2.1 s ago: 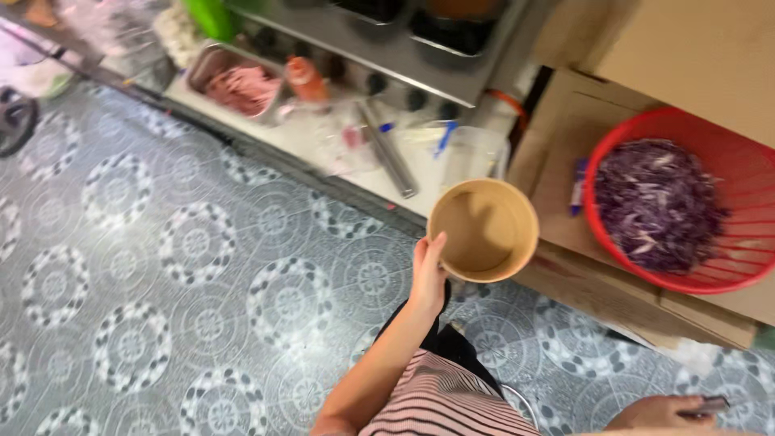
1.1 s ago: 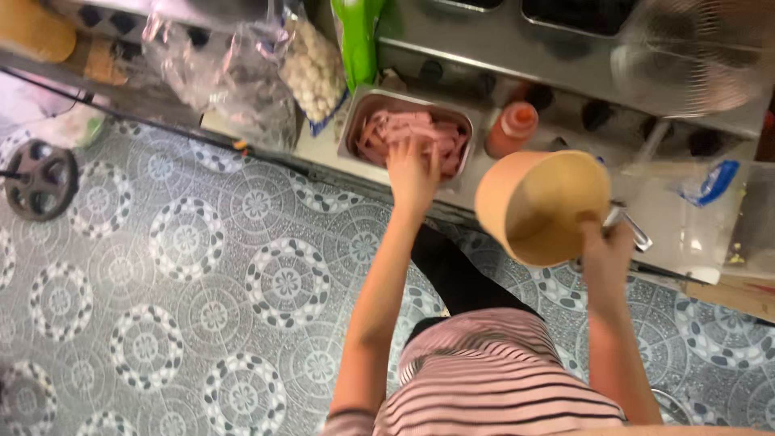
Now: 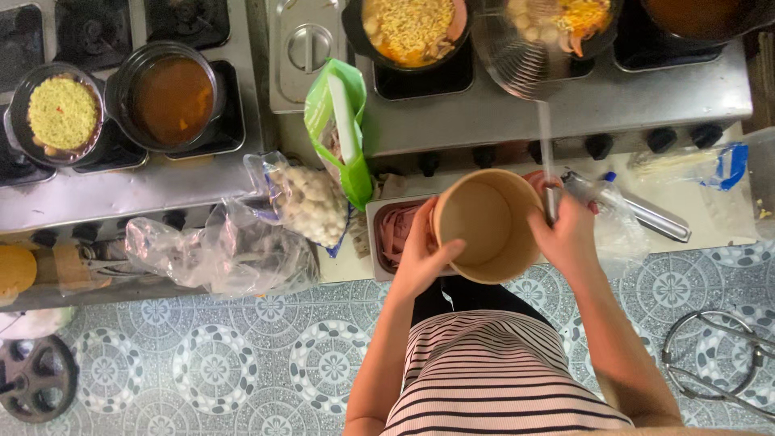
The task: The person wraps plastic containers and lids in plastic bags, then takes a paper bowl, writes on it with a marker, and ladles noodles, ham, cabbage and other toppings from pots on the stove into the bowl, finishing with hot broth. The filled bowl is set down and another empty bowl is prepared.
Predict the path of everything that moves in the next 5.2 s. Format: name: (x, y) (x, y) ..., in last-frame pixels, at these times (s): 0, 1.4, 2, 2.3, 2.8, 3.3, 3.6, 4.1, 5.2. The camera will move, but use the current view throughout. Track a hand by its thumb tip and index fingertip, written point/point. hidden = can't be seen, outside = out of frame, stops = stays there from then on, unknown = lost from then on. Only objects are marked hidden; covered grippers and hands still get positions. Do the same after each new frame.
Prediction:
kraft paper bowl: (488, 225) (482, 157) (501, 154) (492, 154) (490, 135) (503, 122) (507, 115) (503, 113) (496, 110)
wire skimmer with metal handle: (541, 99) (586, 15) (606, 12) (614, 20) outside outside outside (575, 31) (581, 31)
left hand: (449, 238)/(433, 201) (451, 192)/(439, 175) (491, 197)/(461, 186) (485, 197)/(456, 187) (481, 171)/(445, 166) (493, 155)/(451, 153) (499, 144)/(454, 145) (497, 142)/(449, 146) (492, 138)/(440, 142)
right hand: (534, 205)/(544, 200) (613, 76)/(632, 74) (654, 58)/(664, 45) (694, 76)/(697, 56) (685, 48)/(696, 32) (670, 15)/(694, 36) (683, 15)/(695, 44) (618, 68)/(622, 99) (629, 67)/(618, 89)

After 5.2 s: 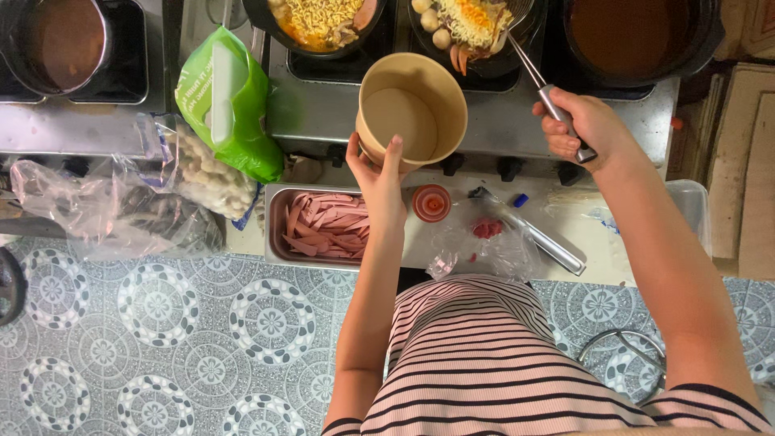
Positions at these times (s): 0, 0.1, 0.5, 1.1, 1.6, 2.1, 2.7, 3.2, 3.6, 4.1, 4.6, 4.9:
kraft paper bowl: (412, 110) (412, 107) (410, 96) (408, 91) (413, 73) (412, 59) (434, 38) (470, 12) (476, 11) (484, 16) (464, 17) (458, 19)
wire skimmer with metal handle: (512, 40) (517, 36) (530, 29) (536, 30) (604, 37) (686, 58) (715, 65) (579, 15) (547, 34) (563, 27) outside (539, 14)
left hand: (396, 141)/(357, 133) (396, 139)/(357, 131) (395, 124)/(351, 121) (394, 115)/(352, 114) (399, 90)/(355, 89) (398, 66)/(348, 71) (418, 14)/(366, 33) outside/(398, 15) outside/(398, 1) (443, 11)/(414, 22) (407, 27)/(400, 22) (395, 31)/(394, 20)
right hand: (554, 90)/(539, 112) (558, 90)/(543, 112) (573, 87)/(556, 110) (584, 87)/(564, 111) (633, 58)/(606, 89) (694, 19)/(648, 64) (725, 15)/(669, 61) (642, 70)/(608, 109) (597, 120)/(579, 151) (611, 143)/(639, 150) (641, 101)/(621, 112) (591, 103)/(571, 116)

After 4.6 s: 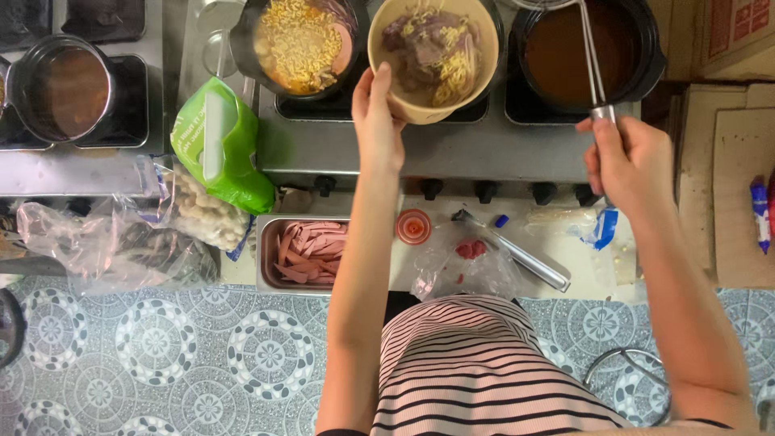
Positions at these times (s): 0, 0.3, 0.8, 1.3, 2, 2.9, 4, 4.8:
kraft paper bowl: (432, 58) (426, 61) (427, 72) (419, 68) (419, 74) (403, 70) (356, 110) (374, 127)
wire skimmer with metal handle: (585, 18) (499, 53) (531, 36) (527, 45) (532, 33) (481, 70) (494, 27) (501, 26)
left hand: (380, 70)/(376, 65) (369, 73)/(370, 64) (373, 81)/(374, 75) (362, 87)/(372, 77) (368, 89)/(369, 83) (359, 97)/(360, 90) (325, 152)/(321, 140) (341, 166)/(334, 155)
right hand: (594, 125)/(579, 135) (553, 129)/(538, 141) (586, 133)/(580, 124) (558, 127)/(543, 134) (575, 122)/(549, 139) (555, 152)/(559, 132) (533, 101)/(549, 90) (538, 64)/(570, 61)

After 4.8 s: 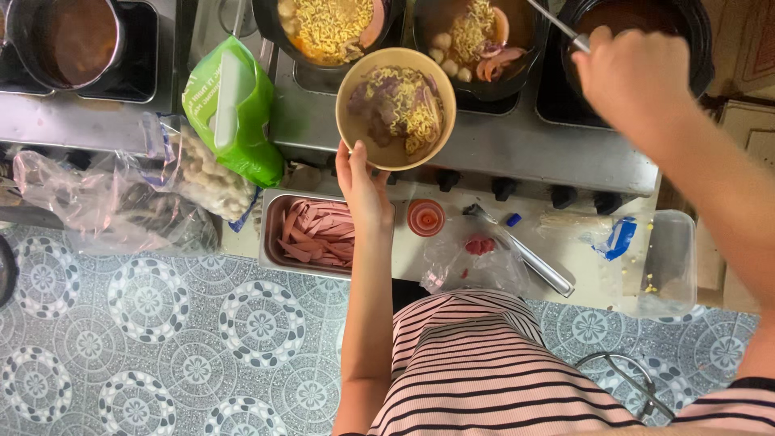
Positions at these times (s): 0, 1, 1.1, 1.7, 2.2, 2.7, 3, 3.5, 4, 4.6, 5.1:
kraft paper bowl: (395, 109) (388, 112) (388, 110) (397, 103) (396, 99) (398, 97) (409, 94) (447, 77) (464, 51) (485, 58) (477, 59)
wire skimmer with metal handle: (545, 13) (501, 71) (501, 72) (506, 88) (501, 84) (516, 56) (527, 43) (568, 48) (527, 82) (557, 74) (568, 69)
left hand: (357, 147)/(350, 133) (352, 150)/(343, 138) (353, 147)/(343, 137) (363, 135)/(350, 130) (364, 128)/(349, 123) (366, 127)/(350, 123) (379, 120)/(355, 116) (413, 91)/(383, 91) (445, 52)/(402, 45) (454, 65)/(422, 58) (433, 80)/(413, 68)
right hand: (578, 60)/(613, 60) (542, 121)/(538, 151) (539, 123)/(536, 154) (537, 132)/(539, 161) (539, 121)/(529, 146) (569, 114)/(555, 140) (586, 107)/(568, 136) (623, 105)/(598, 140) (586, 163)/(573, 196) (603, 189)/(628, 205) (619, 189)/(640, 186)

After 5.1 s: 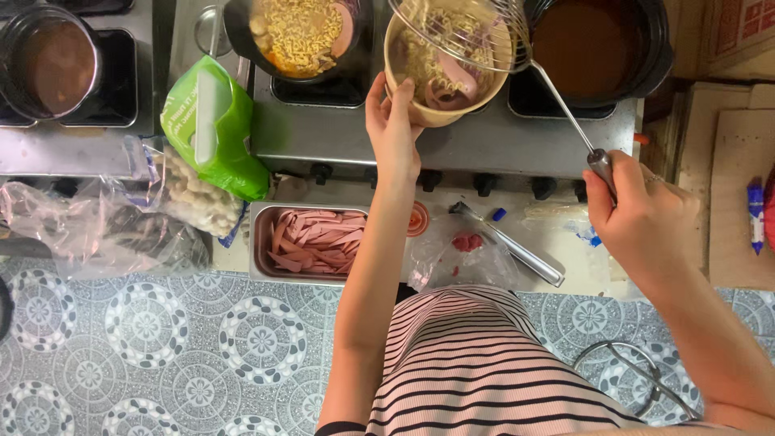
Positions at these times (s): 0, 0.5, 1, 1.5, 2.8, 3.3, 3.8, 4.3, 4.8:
kraft paper bowl: (447, 61) (443, 62) (434, 93) (432, 92) (383, 139) (392, 140) (405, 113) (409, 97) (374, 132)
wire skimmer with metal handle: (533, 64) (534, 63) (504, 60) (547, 38) (493, 38) (470, 66) (505, 64) (500, 91) (489, 27)
left hand: (406, 85)/(387, 74) (396, 92)/(383, 80) (365, 82)/(382, 82) (374, 100)/(380, 88) (340, 168)/(334, 159) (348, 165)/(344, 156) (362, 136)/(356, 133) (365, 129)/(359, 123) (338, 168)/(330, 159)
right hand: (592, 175)/(612, 171) (567, 159)/(566, 160) (564, 123)/(545, 147) (603, 145)/(583, 149) (563, 69)/(598, 73) (517, 103)/(507, 135) (564, 148)/(551, 171) (551, 189)/(558, 181) (518, 104)/(540, 115)

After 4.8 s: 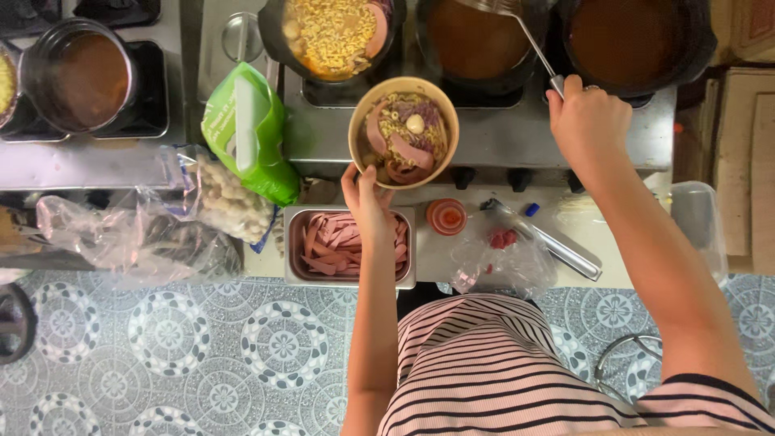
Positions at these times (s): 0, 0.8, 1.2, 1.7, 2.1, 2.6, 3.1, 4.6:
kraft paper bowl: (403, 132) (433, 142) (524, 218) outside outside outside outside outside
wire skimmer with metal handle: (519, 21) (528, 71) (642, 182) outside outside outside outside outside
left hand: (369, 169)/(359, 161) (389, 172)/(379, 159) (462, 223)/(461, 193) outside/(632, 428) outside outside outside outside
right hand: (551, 97)/(574, 107) (541, 156)/(546, 164) (617, 274)/(577, 270) outside outside outside outside outside

